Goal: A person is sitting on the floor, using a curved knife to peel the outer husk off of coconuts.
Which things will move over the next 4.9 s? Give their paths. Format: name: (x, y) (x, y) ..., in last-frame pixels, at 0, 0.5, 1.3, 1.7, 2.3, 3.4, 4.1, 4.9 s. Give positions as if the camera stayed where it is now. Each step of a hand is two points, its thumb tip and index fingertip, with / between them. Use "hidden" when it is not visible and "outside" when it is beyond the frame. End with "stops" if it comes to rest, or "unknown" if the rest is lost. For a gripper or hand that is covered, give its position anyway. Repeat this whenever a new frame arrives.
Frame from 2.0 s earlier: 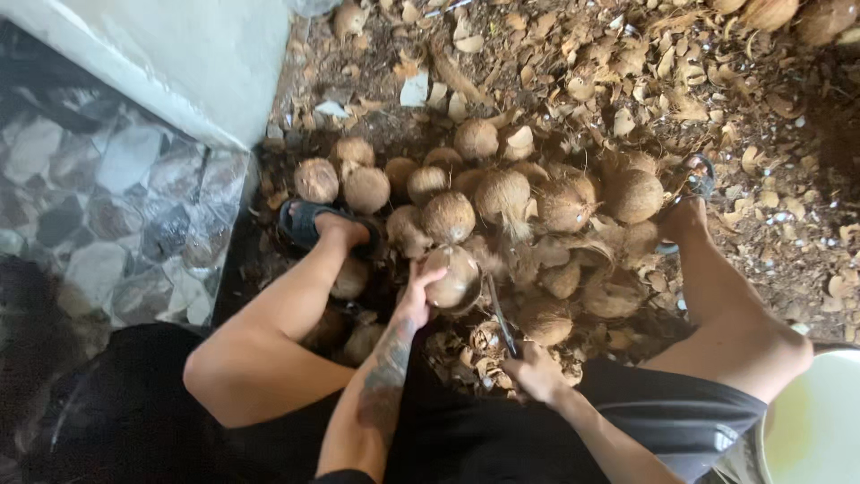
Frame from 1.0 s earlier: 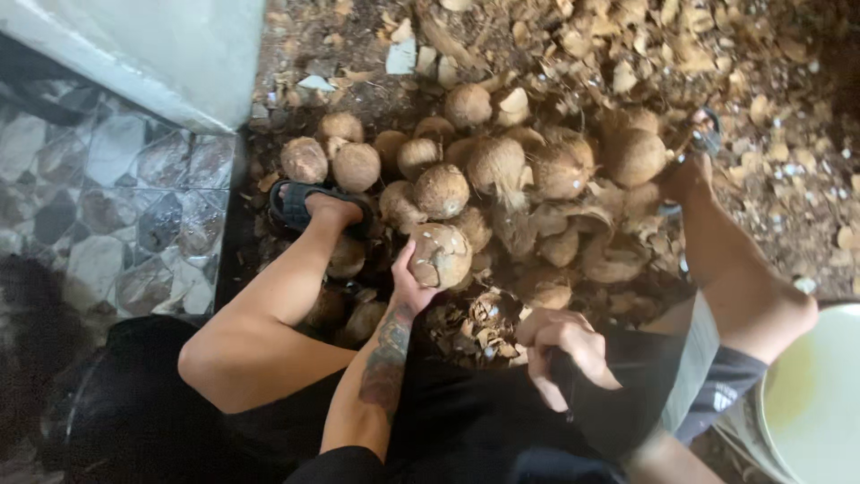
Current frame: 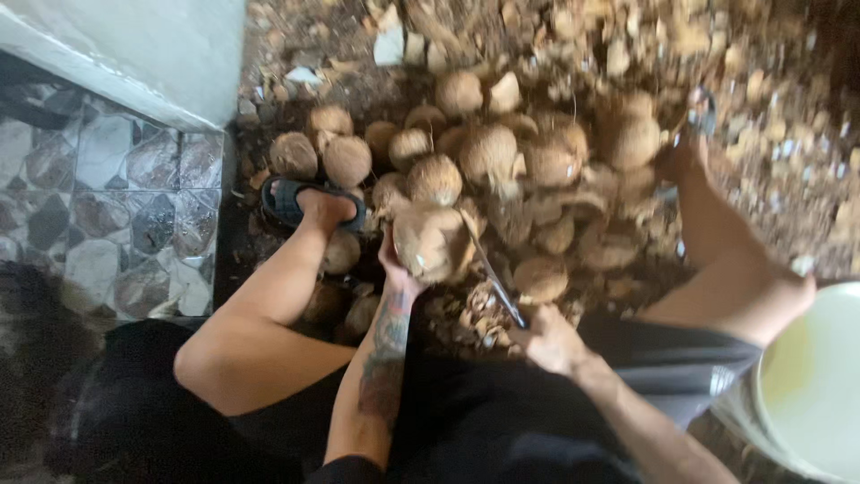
curved knife: (494, 280) (498, 324) (578, 296) (499, 291) (515, 289) (506, 332) (496, 286) (572, 295)
smooth tan coconut: (429, 242) (426, 237) (428, 253) (438, 257) (437, 251) (432, 246) (438, 250) (437, 260)
left hand: (388, 235)/(420, 226) (398, 236)/(420, 219) (385, 241)/(423, 227) (411, 239)/(429, 241) (404, 229)/(427, 230) (403, 240)/(419, 231) (407, 249)/(435, 241) (407, 243)/(428, 237)
right hand: (509, 346)/(514, 360) (485, 439)/(502, 431) (519, 372)/(532, 386) (499, 353)/(506, 351) (505, 330)/(515, 346) (495, 340)/(500, 354) (496, 349)/(499, 341) (514, 364)/(520, 371)

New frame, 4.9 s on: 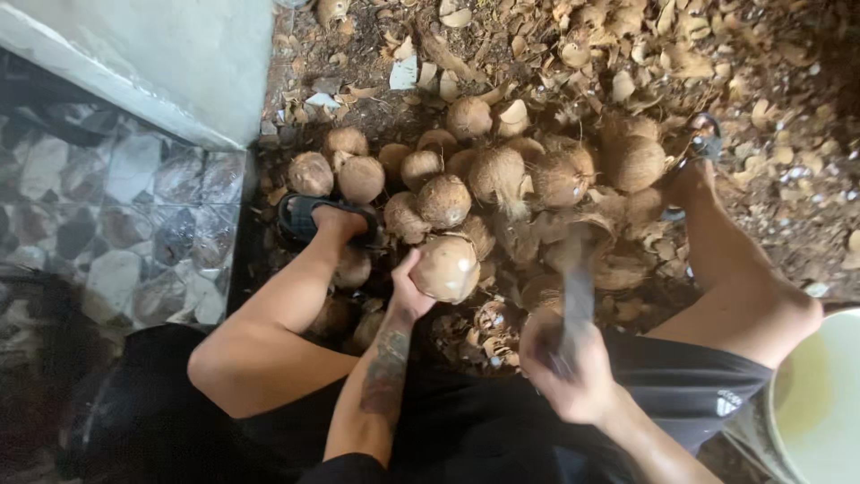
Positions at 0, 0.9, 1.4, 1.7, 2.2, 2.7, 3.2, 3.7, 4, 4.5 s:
curved knife: (575, 298) (483, 306) (619, 385) (509, 294) (525, 315) (594, 345) (534, 262) (510, 289) (498, 302) (503, 273)
smooth tan coconut: (445, 268) (433, 257) (446, 273) (445, 266) (441, 265) (433, 263) (426, 258) (442, 262) (434, 257) (429, 251)
left hand: (415, 250)/(436, 245) (404, 254)/(420, 244) (430, 257)/(447, 255) (423, 254)/(440, 252) (411, 251)/(432, 248) (395, 250)/(424, 239) (382, 242)/(416, 233) (401, 255)/(431, 241) (392, 254)/(420, 243) (386, 252)/(416, 241)
right hand: (517, 365)/(523, 372) (487, 350)/(497, 359) (522, 352)/(530, 364) (522, 351)/(526, 353) (511, 358)/(508, 349) (508, 369)/(548, 312) (527, 330)/(531, 335) (531, 379)/(540, 372) (489, 348)/(496, 344) (493, 322)/(505, 317)

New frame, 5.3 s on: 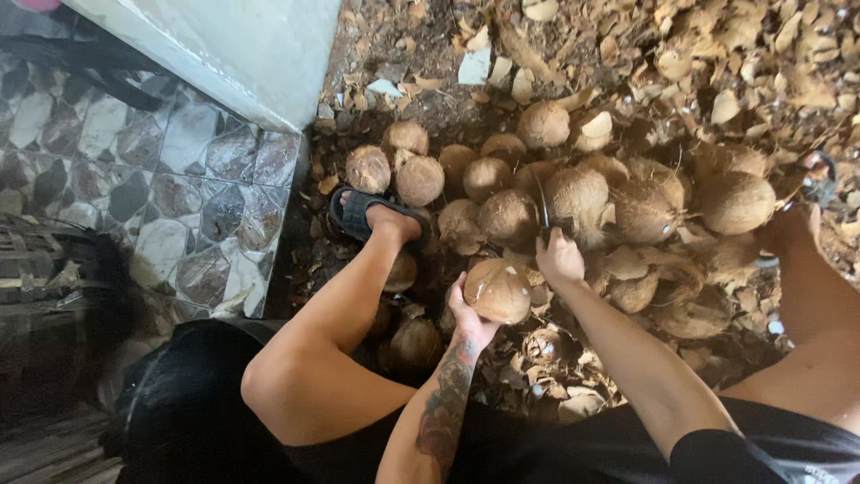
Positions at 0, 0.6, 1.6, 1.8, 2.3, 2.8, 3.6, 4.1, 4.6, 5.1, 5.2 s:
smooth tan coconut: (497, 290) (495, 289) (94, 462) (160, 462) (282, 454) (330, 446) (346, 412) stops
oval brown coconut: hidden hidden hidden hidden hidden hidden hidden hidden (398, 344) (418, 336) (414, 339)
round brown coconut: (399, 272) (399, 272) (399, 272) (399, 272) (399, 272) (399, 272) (399, 272) (399, 272) (395, 274) (415, 283) (409, 284)
left hand: (462, 279)/(483, 275) (461, 280)/(483, 275) outside/(45, 433) (122, 482)/(153, 428) (248, 451)/(291, 439) (321, 427)/(335, 421) (154, 376)/(139, 370) (357, 296)/(339, 288) (408, 346)/(398, 355) (423, 322)/(403, 337) (426, 327)/(401, 340)
right hand: (536, 243)/(549, 248) (528, 253)/(547, 251) (145, 440)/(125, 411) (188, 437)/(182, 423) (283, 395)/(290, 388) (303, 391)/(312, 382) (190, 327)/(193, 334) (314, 239)/(312, 235) (354, 270)/(350, 261) (376, 284)/(368, 288) (373, 287)/(359, 290)

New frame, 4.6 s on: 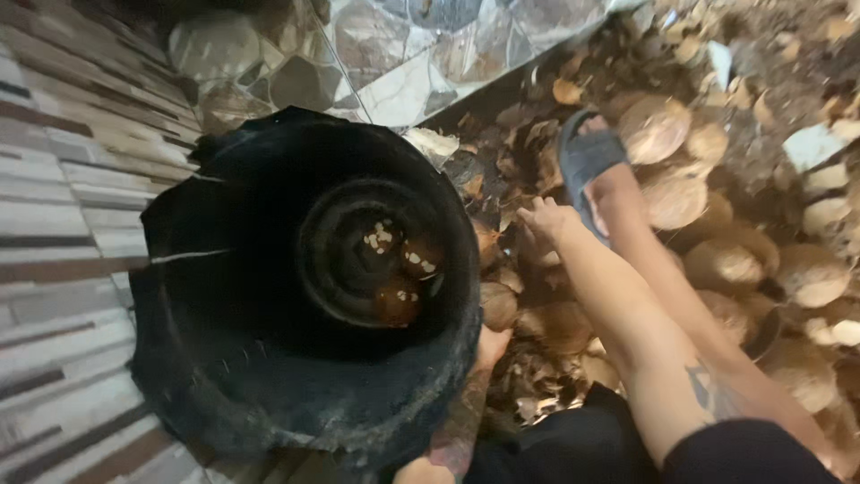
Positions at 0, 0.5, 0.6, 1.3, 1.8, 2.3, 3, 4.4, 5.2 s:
oval brown coconut: (496, 305) (502, 305) (501, 306) (592, 161) outside (834, 272) (825, 282) hidden (817, 274)
round brown coconut: (540, 239) (537, 259) (535, 256) (835, 110) outside outside outside hidden outside
small reddish-brown coconut: (484, 242) hidden hidden hidden hidden hidden hidden (468, 243) (520, 152)
left hand: (509, 320)/(481, 309) (523, 303)/(484, 288) (526, 313)/(483, 290) (652, 214)/(579, 159) outside (841, 320)/outside (848, 329)/outside (485, 224)/(475, 220) (495, 183)/(500, 125)
right hand: (533, 211)/(532, 196) (523, 234)/(509, 227) (521, 236)/(505, 222) (772, 155)/outside outside (858, 339)/outside (838, 325)/outside (702, 153)/(704, 125) (591, 316)/(597, 285)

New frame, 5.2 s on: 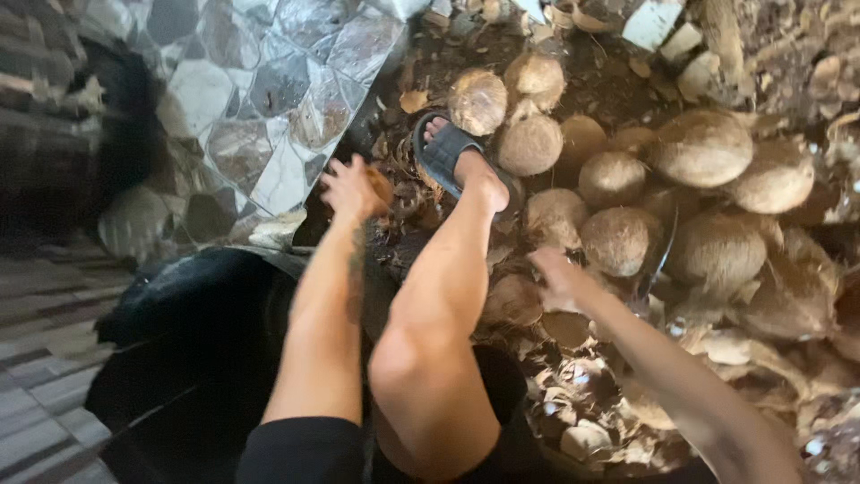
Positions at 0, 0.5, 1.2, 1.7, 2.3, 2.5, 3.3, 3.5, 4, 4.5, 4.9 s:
curved knife: (658, 262) (658, 262) (658, 262) (658, 262) (658, 262) (658, 262) (699, 293) (706, 358) (692, 423) (605, 398) outside
small reddish-brown coconut: (371, 191) (405, 112) (567, 167) (568, 179) (578, 203) (589, 213) (561, 280) (583, 301) (605, 316) (573, 309) (560, 313)
hairy pointed coconut: (515, 301) (509, 306) outside outside outside hidden hidden hidden hidden hidden hidden
left hand: (383, 218)/(358, 170) (407, 161)/(386, 84) (574, 212)/(558, 136) (581, 209)/(547, 162) (609, 207)/(551, 177) (601, 212)/(573, 186) (526, 243)/(557, 240) (554, 267)/(598, 270) (584, 283)/(616, 286) (568, 284)/(575, 283) (558, 283)/(559, 282)
right hand: (524, 291)/(517, 260) (512, 305)/(492, 292) (781, 278)/(850, 221) (745, 215)/(827, 164) (788, 203)/outside (808, 248)/outside (657, 335)/(673, 324) (666, 397)/(689, 389) (638, 458)/(639, 483) (593, 481)/(599, 463) outside

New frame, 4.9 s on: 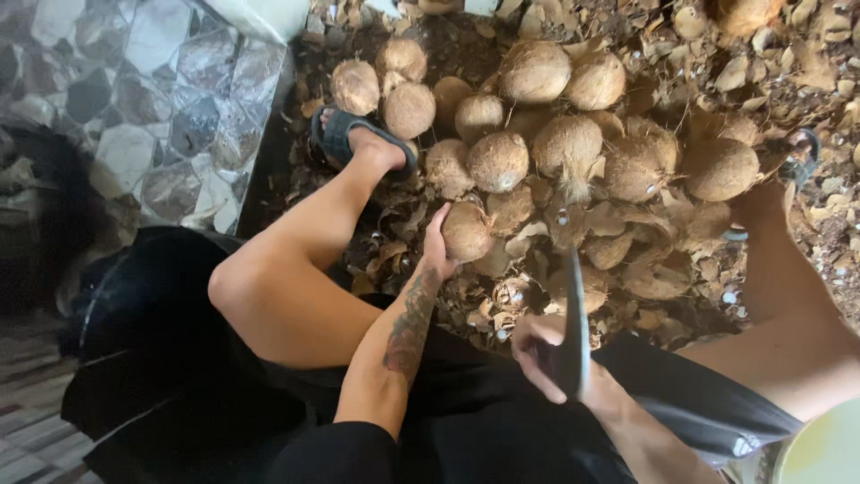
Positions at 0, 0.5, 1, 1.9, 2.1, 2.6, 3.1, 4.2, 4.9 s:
curved knife: (576, 323) (613, 331) (502, 296) (524, 290) (548, 262) (542, 281) (535, 305) (535, 303) (578, 344)
small reddish-brown coconut: (465, 231) (473, 230) (476, 221) (478, 222) (485, 227) stops
left hand: (449, 202)/(460, 208) (455, 212)/(466, 214) (459, 193)/(473, 194) (463, 197)/(474, 207) (462, 200)/(483, 207) (454, 201)/(482, 201) (457, 209)/(477, 208) (464, 205)/(482, 210) (471, 204)/(481, 210)
right hand: (516, 356)/(510, 337) (525, 342)/(530, 359) (510, 360)/(516, 365) (510, 335)/(516, 335) (532, 337)/(534, 341) (528, 342)/(530, 359) (521, 332)/(528, 349) (527, 349)/(538, 366) (540, 351)/(541, 340)

